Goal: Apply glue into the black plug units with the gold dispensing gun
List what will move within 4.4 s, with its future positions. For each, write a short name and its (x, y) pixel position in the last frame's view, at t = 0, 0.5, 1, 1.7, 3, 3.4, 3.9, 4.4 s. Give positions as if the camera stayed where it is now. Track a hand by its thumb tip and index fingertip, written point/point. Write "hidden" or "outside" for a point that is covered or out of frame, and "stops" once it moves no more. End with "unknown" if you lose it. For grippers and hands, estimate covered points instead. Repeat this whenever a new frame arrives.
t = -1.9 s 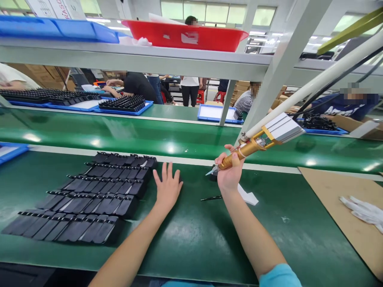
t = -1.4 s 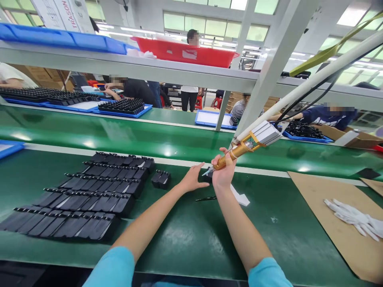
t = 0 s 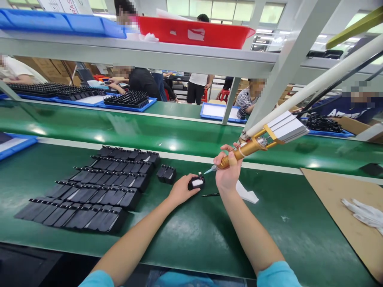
black plug unit: (196, 183) (192, 179) (191, 178) (197, 181) (190, 181) (194, 179) (193, 182) (187, 179)
left hand: (197, 189)/(198, 176) (197, 184)/(196, 175) (197, 184)/(195, 174) (202, 187)/(200, 177) (195, 188)/(194, 178) (196, 180)/(199, 175) (196, 184)/(201, 174) (199, 189)/(203, 179)
right hand: (230, 152)/(234, 145) (229, 153)/(229, 147) (229, 154)/(227, 154) (227, 159)/(226, 148) (234, 155)/(230, 146) stops

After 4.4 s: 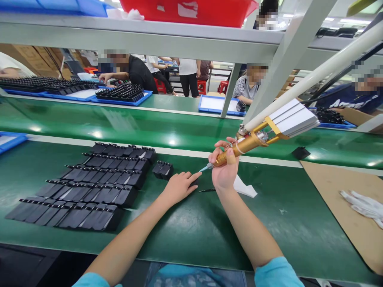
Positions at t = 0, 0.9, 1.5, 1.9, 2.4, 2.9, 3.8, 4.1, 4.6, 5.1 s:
gold glue dispensing gun: (249, 143) (247, 143) (250, 141) (247, 144) (249, 142) (249, 143) (250, 141) (249, 144) (239, 149) (259, 148)
black plug unit: (183, 175) (173, 171) (140, 186) (112, 221) (99, 250) (97, 259) (173, 171) (168, 172) stops
pair of black plug units: (163, 170) (163, 176) (162, 183) (146, 204) (140, 220) (140, 224) hidden hidden hidden hidden
left hand: (197, 185)/(201, 175) (177, 172)/(168, 153) (134, 175)/(151, 157) (87, 219)/(128, 173) (62, 262)/(116, 183) (56, 280)/(116, 187) (176, 177)/(170, 160) (172, 176)/(163, 159) (172, 173)/(164, 157) (171, 174)/(164, 155)
right hand: (229, 148)/(229, 141) (230, 148)/(229, 141) (230, 147)/(231, 140) (231, 147)/(231, 140) (232, 147)/(232, 140) (232, 147)/(231, 140) (231, 146)/(232, 139) (230, 148)/(233, 139) (232, 148)/(239, 138) (236, 154)/(250, 145)

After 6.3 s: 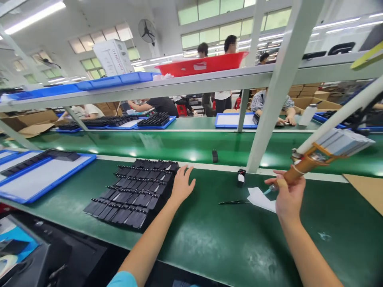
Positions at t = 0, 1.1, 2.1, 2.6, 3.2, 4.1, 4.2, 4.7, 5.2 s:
gold glue dispensing gun: (304, 165) (302, 172) (252, 152) stops
black plug unit: (215, 156) (208, 189) (199, 185) (206, 188) (209, 186) (210, 178) (210, 176) (211, 175) (216, 177)
left hand: (193, 177)/(192, 165) (212, 192)/(214, 179) (210, 193)/(213, 181) (212, 199)/(215, 185) (210, 187)/(215, 187) (212, 191)/(210, 182) (211, 191)/(209, 181) (211, 191)/(209, 180) (215, 194)/(213, 182)
right hand: (277, 174)/(288, 170) (272, 180)/(278, 177) (235, 156)/(237, 150) (235, 156)/(238, 150) (235, 157)/(238, 150) (242, 160)/(237, 156) (243, 160)/(238, 157) (245, 161)/(237, 157) (246, 164)/(238, 155)

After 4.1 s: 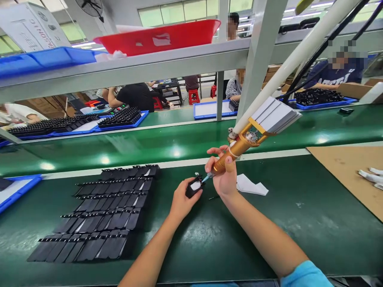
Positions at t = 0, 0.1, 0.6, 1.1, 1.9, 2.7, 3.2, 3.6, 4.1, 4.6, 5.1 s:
gold glue dispensing gun: (240, 147) (240, 146) (240, 147) (240, 148) (239, 150) (279, 142) (270, 130) stops
black plug unit: (194, 187) (194, 186) (193, 187) (199, 188) (200, 186) (197, 184) (206, 195) (204, 193) (211, 202) stops
black tweezers: (215, 197) (215, 197) (215, 197) (215, 197) (215, 197) (215, 197) (228, 187) (239, 178) (231, 189) (228, 192) (228, 193)
left hand: (200, 190)/(196, 180) (199, 190)/(195, 180) (198, 191)/(194, 179) (203, 192)/(199, 180) (204, 190)/(199, 179) (201, 187)/(198, 178) (209, 198)/(209, 185) (209, 198)/(206, 185) (216, 208)/(215, 193) stops
right hand: (227, 156)/(221, 150) (228, 156)/(221, 152) (231, 157)/(221, 152) (232, 160)/(222, 150) (234, 161)/(221, 150) (256, 168)/(271, 152) (225, 196)/(223, 194) (242, 185)/(243, 180) (234, 198)/(236, 192) (233, 199)/(235, 193) (231, 200)/(233, 194)

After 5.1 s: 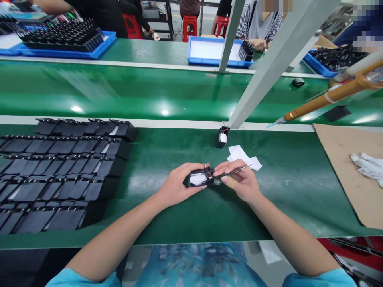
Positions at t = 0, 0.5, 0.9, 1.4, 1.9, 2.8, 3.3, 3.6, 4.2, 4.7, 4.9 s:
black plug unit: (199, 178) (200, 176) (202, 180) (201, 180) (201, 180) (199, 178) (199, 177) (199, 178) (189, 171) stops
black tweezers: (224, 175) (227, 173) (225, 178) (226, 179) (227, 179) (228, 184) (233, 188) (231, 181) (226, 173) (221, 174) (221, 174)
left hand: (205, 185)/(206, 168) (206, 186)/(206, 169) (207, 189)/(208, 171) (207, 190)/(207, 172) (206, 191)/(207, 173) (202, 180)/(204, 167) (203, 183)/(204, 168) (205, 185)/(204, 169) (194, 181)/(196, 164) (195, 172)/(199, 162) (192, 173)/(199, 162)
right hand: (223, 178)/(228, 174) (224, 176)/(231, 172) (220, 181)/(227, 179) (219, 183)/(225, 181) (223, 182)/(229, 179) (220, 188)/(225, 185) (223, 190)/(228, 191) (224, 184)/(230, 182) (222, 166)/(221, 146) (256, 145)/(261, 132) (313, 120)/(345, 109)

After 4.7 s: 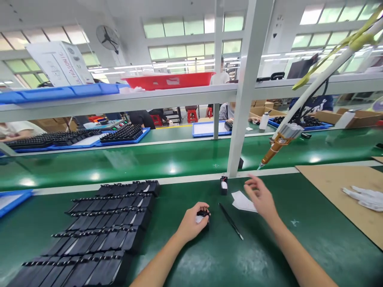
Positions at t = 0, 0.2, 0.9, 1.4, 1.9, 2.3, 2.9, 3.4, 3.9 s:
gold glue dispensing gun: (276, 147) (276, 147) (260, 164) (241, 161) stops
black plug unit: (203, 218) (204, 216) (207, 217) (201, 219) (200, 219) (201, 220) (206, 219) (181, 199) hidden
left hand: (207, 217)/(210, 208) (205, 218)/(210, 207) (204, 213)/(212, 204) (207, 221)/(211, 214) (208, 219)/(211, 216) (208, 219)/(213, 215) (211, 221)/(211, 206) (176, 191)/(185, 184) (175, 193)/(169, 188)
right hand: (246, 187)/(248, 177) (271, 165)/(288, 157) (247, 163)/(247, 155) (226, 164)/(225, 156) (229, 162)/(229, 155) stops

